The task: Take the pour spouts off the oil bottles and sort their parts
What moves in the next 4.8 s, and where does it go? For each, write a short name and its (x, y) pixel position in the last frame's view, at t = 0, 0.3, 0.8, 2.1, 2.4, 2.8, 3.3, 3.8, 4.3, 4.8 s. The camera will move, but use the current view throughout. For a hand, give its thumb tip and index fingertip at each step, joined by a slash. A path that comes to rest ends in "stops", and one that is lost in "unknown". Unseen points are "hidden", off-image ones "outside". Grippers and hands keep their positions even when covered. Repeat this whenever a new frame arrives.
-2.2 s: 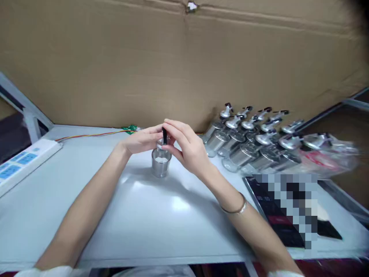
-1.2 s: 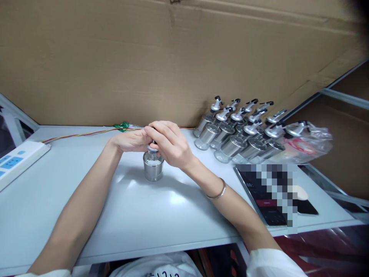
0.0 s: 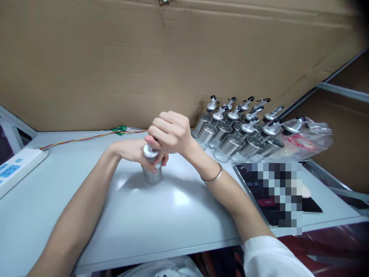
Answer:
glass oil bottle with steel sleeve: (152, 169) (150, 166) (145, 167) (146, 164) (145, 166) (148, 162) (158, 152) (172, 155) (208, 147) (211, 149)
silver pour spout: (151, 150) (148, 143) (144, 145) (151, 140) (155, 136) (180, 115) (181, 128) (190, 136) (236, 127) (217, 117)
black L-shaped spout lever: (154, 126) (158, 119) (168, 140) hidden hidden hidden hidden hidden (162, 141) (162, 141)
small black spout tip: hidden (148, 132) (141, 134) hidden hidden hidden hidden hidden hidden hidden
left hand: (156, 174)/(151, 164) (156, 171)/(152, 161) (149, 164)/(159, 154) (161, 156)/(157, 150) (159, 149)/(161, 150) (162, 148)/(172, 145) (163, 127)/(172, 136) (167, 129)/(177, 125) (150, 117)/(160, 114) (170, 148)/(165, 144)
right hand: (136, 148)/(148, 137) (154, 111)/(155, 127) (172, 140)/(169, 142) (153, 135)/(148, 138) (161, 123)/(155, 129) (187, 100)/(184, 110) (164, 132)/(167, 133) (178, 145)/(183, 147) (223, 140)/(227, 138) (204, 124)/(197, 115)

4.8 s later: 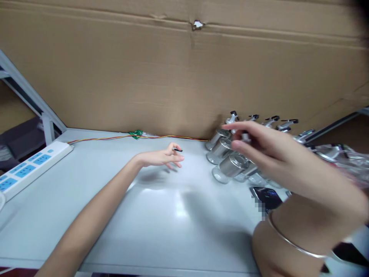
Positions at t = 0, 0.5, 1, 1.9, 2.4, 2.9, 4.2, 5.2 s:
silver pour spout: (244, 137) (169, 163) (167, 163) (159, 157) (163, 160) (167, 168) (164, 165) (149, 188)
black round stopper: hidden hidden hidden (159, 164) (161, 169) (163, 172) (159, 163) (149, 145)
left hand: (187, 159)/(181, 154) (175, 171)/(172, 161) (172, 163)/(169, 168) (160, 154)/(161, 160) (165, 160)/(162, 162) (166, 159)/(165, 170) (162, 152)/(156, 167) (149, 146)/(149, 144)
right hand: (230, 143)/(221, 131) (164, 163)/(161, 159) (168, 155)/(171, 165) (183, 171)/(179, 172) (185, 168)/(181, 166) (168, 169)/(170, 171) (163, 168)/(171, 172) (156, 190)/(150, 189)

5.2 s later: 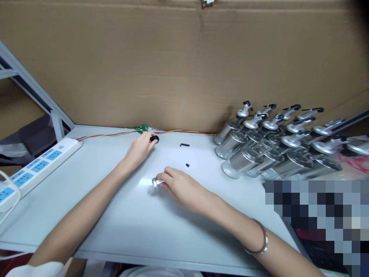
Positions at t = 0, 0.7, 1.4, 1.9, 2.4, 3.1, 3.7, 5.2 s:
silver pour spout: (157, 182) (157, 174) (158, 166) stops
glass oil bottle with steel sleeve: (267, 161) (267, 161) (267, 161) (267, 161) (267, 161) (263, 181) (234, 164) (185, 183)
silver pour spout: (295, 140) (295, 140) (295, 140) (295, 140) (296, 148) (298, 159) (265, 142) (191, 168)
left hand: (155, 140)/(155, 139) (156, 184)/(161, 177) (152, 172)/(162, 170) (151, 172)/(161, 167) (157, 169)/(161, 161) (159, 167)/(161, 160) (159, 168)/(160, 160) (191, 198)/(193, 180)
right hand: (164, 184)/(158, 184) (186, 163)/(178, 163) (193, 165)/(185, 166) (196, 161)/(189, 158) (281, 144)/(286, 133) (283, 167)/(289, 162) (251, 151)/(257, 145) (171, 164)/(184, 183)

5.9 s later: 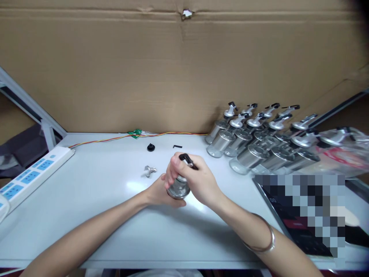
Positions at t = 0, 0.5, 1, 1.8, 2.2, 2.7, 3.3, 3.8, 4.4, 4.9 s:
glass oil bottle with steel sleeve: (178, 187) (179, 184) (182, 187) (251, 159) stops
silver pour spout: (183, 169) (201, 148) (194, 175) (257, 138) (197, 160) (171, 169) (170, 183) (177, 182) (173, 178) (171, 176)
black L-shaped spout lever: (189, 161) (196, 169) (202, 175) (260, 138) (191, 157) (168, 163) hidden hidden (176, 144) (176, 144)
small black spout tip: hidden hidden hidden hidden hidden hidden hidden (181, 171) (176, 168) (171, 165)
black round stopper: hidden (198, 153) hidden hidden hidden hidden (168, 186) (172, 187) (170, 185) (170, 183)
left hand: (183, 199)/(182, 188) (186, 204)/(185, 186) (190, 213)/(188, 172) (188, 195)/(187, 173) (182, 181)/(179, 169) (174, 174)/(169, 172) (180, 185)/(174, 189) (186, 188)/(177, 188) (185, 184)/(177, 182) (181, 182)/(175, 179)
right hand: (166, 161)/(175, 180) (197, 127)/(191, 147) (187, 185)/(188, 179) (247, 141)/(244, 138) (196, 162)/(197, 159) (167, 173)/(171, 168) (165, 176)/(174, 175) (176, 153)/(176, 167) (186, 152)/(184, 154) (172, 164)/(174, 170)

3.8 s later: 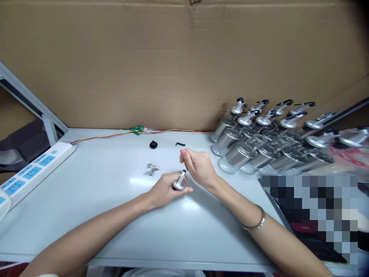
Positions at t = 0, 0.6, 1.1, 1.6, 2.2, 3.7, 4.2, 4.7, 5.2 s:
silver pour spout: (180, 182) (177, 177) (174, 175) (174, 176) (184, 174) (173, 166) stops
small black spout tip: (184, 171) (179, 167) (175, 164) hidden hidden (194, 168) (193, 164) (194, 162) (198, 160)
black round stopper: (175, 187) (173, 184) (173, 183) hidden hidden (172, 175) stops
left hand: (190, 188)/(180, 188) (189, 184)/(180, 182) (185, 182)/(179, 178) (182, 178)/(178, 182) (182, 177)/(183, 182) (172, 162)/(174, 171) stops
right hand: (181, 152)/(180, 166) (190, 151)/(188, 152) (177, 163)/(178, 169) (178, 169)/(180, 177) (185, 165)/(194, 181) (197, 169)/(194, 170) (195, 164)/(192, 165) (195, 165)/(190, 162) (201, 163)/(200, 164)

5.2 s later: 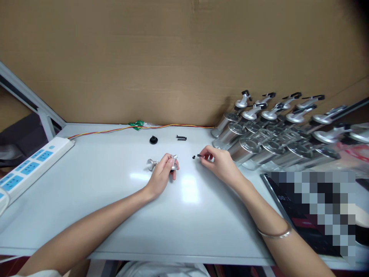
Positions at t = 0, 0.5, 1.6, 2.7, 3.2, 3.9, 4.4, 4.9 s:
silver pour spout: (173, 162) (174, 162) (175, 163) (191, 173) (188, 170) (190, 165) (176, 175) (162, 174)
black round stopper: (172, 172) (172, 171) (173, 172) (185, 172) (181, 169) (169, 150) (144, 141) (143, 141)
left hand: (173, 158)/(175, 166) (174, 158)/(175, 166) (175, 159)/(176, 168) (186, 173)/(175, 176) (180, 165)/(171, 173) (167, 148)/(161, 153) (142, 141)/(147, 131) (160, 179)/(160, 176)
right hand: (202, 158)/(201, 159) (204, 161)/(199, 161) (195, 164)/(191, 159) (189, 168)/(193, 181) (189, 171)/(186, 177) (193, 161)/(190, 176) (177, 175)/(174, 175) (178, 175)/(173, 171)

